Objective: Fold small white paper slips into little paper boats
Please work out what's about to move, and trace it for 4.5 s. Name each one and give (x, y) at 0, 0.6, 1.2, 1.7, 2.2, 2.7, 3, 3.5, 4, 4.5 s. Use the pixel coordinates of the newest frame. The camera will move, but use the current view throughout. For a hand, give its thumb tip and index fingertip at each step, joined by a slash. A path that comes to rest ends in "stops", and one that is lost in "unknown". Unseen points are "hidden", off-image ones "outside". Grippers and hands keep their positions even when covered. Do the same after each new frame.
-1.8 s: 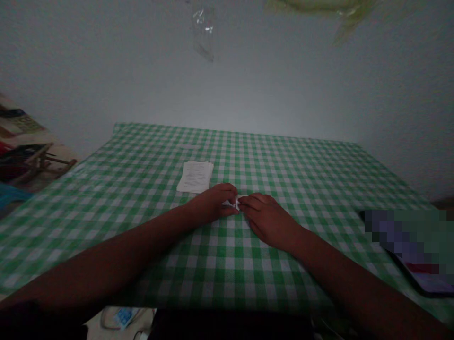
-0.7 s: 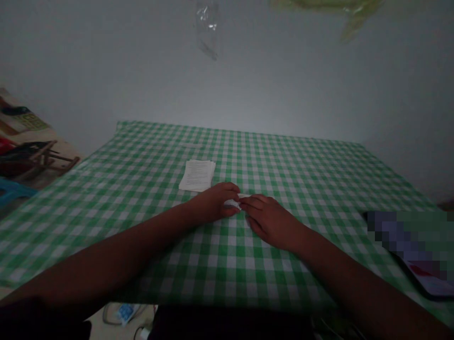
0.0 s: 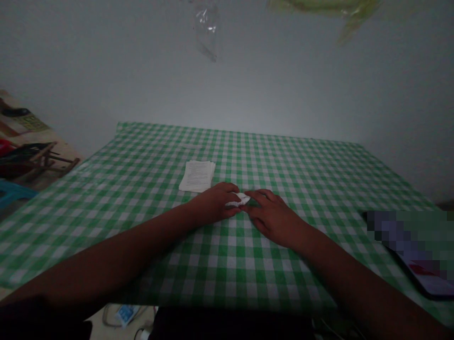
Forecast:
right hand: (254, 217)/(240, 210) (264, 205)/(254, 199) (244, 210)/(248, 209) (246, 211)/(240, 208) (249, 219)/(240, 206) (247, 219)/(240, 206) (249, 219)/(241, 211) (249, 221)/(241, 205) stops

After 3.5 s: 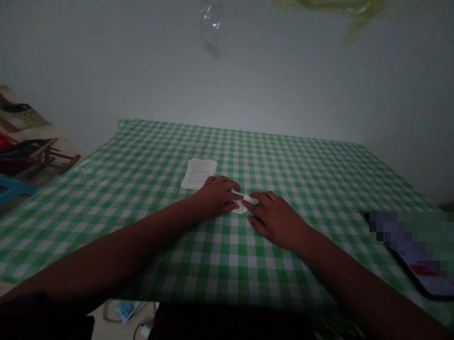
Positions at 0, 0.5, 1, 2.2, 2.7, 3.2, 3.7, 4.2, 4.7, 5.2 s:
right hand: (251, 219)/(243, 203) (250, 220)/(244, 203) (250, 221)/(244, 203) (250, 220)/(243, 202) (253, 219)/(246, 203) (252, 218)/(245, 202) (255, 215)/(246, 206) (257, 213)/(245, 205) (264, 206)/(257, 199) (257, 215)/(243, 208)

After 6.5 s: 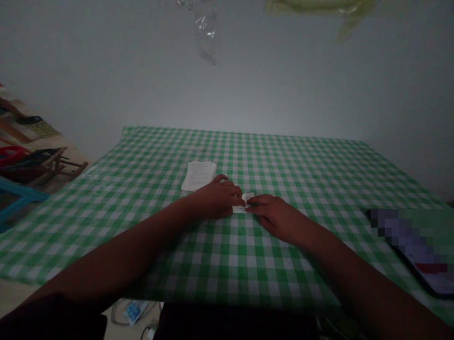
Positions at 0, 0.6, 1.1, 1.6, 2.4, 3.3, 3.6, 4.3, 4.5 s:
left hand: (231, 208)/(244, 208) (230, 219)/(244, 211) (230, 204)/(244, 207) (241, 206)/(241, 209) (243, 204)/(243, 205) (240, 208)/(240, 204) stops

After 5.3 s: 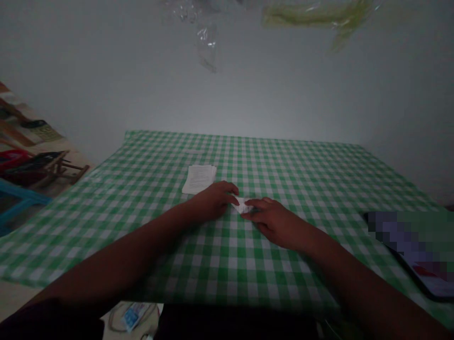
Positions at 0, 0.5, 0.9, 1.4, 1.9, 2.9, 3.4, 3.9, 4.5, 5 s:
small folded white paper slip: (243, 205) (252, 212) (249, 219) (247, 219) (247, 216) (247, 214) (244, 207) stops
left hand: (225, 205)/(240, 206) (239, 213)/(247, 214) (234, 215)/(247, 218) (241, 228)/(249, 217) (240, 219)/(247, 217) (241, 208)/(241, 209) (240, 205)/(246, 200) (242, 208)/(248, 205) (229, 211)/(246, 204) (239, 208)/(246, 203)
right hand: (256, 222)/(241, 219) (266, 208)/(250, 206) (260, 223)/(248, 218) (256, 225)/(252, 224) (256, 223)/(253, 226) (254, 211)/(251, 211) (257, 214)/(248, 213) (258, 216)/(246, 207) (270, 212)/(259, 203) (260, 219)/(245, 207)

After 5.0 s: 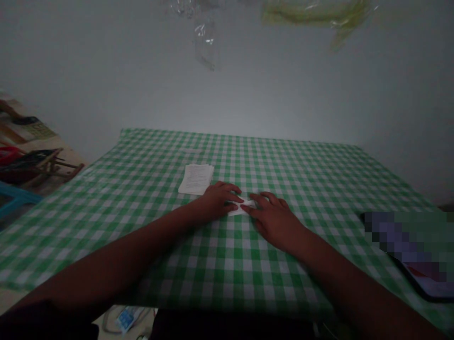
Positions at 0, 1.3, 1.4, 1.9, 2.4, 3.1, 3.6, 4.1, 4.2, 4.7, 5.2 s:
small folded white paper slip: (242, 208) (244, 208) (247, 205) (242, 215) (243, 216) (244, 212) (238, 199) stops
left hand: (236, 208)/(244, 202) (242, 203)/(246, 198) (242, 203)/(245, 204) (224, 206)/(240, 207) (236, 220)/(241, 220) (240, 216)/(240, 217) (235, 204)/(231, 206) (231, 207)/(236, 205) (230, 208)/(237, 205) (233, 208)/(235, 205) (232, 215)/(237, 205)
right hand: (257, 219)/(243, 207) (256, 201)/(256, 201) (255, 204)/(255, 201) (253, 216)/(248, 216) (247, 221)/(246, 224) (250, 208)/(252, 210) (247, 219)/(235, 205) (245, 221)/(235, 206) (245, 221)/(235, 206) (245, 221)/(235, 206) (248, 215)/(243, 201)

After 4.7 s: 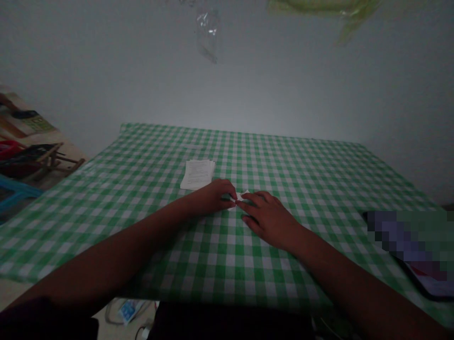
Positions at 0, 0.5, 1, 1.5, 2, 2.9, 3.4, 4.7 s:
small folded white paper slip: (239, 198) (239, 198) (240, 199) (241, 207) (245, 207) (245, 197) (243, 195) (239, 195)
left hand: (234, 205)/(236, 202) (233, 212)/(238, 203) (233, 209)/(237, 202) (229, 209)/(245, 207) (240, 209)/(244, 207) (239, 200)/(235, 200) (238, 198)/(235, 198) (229, 203)/(241, 196)
right hand: (246, 218)/(236, 204) (249, 213)/(244, 199) (250, 210)/(246, 197) (254, 206)/(251, 195) (254, 209)/(254, 210) (256, 200)/(251, 195) (248, 212)/(242, 197) (251, 209)/(245, 195)

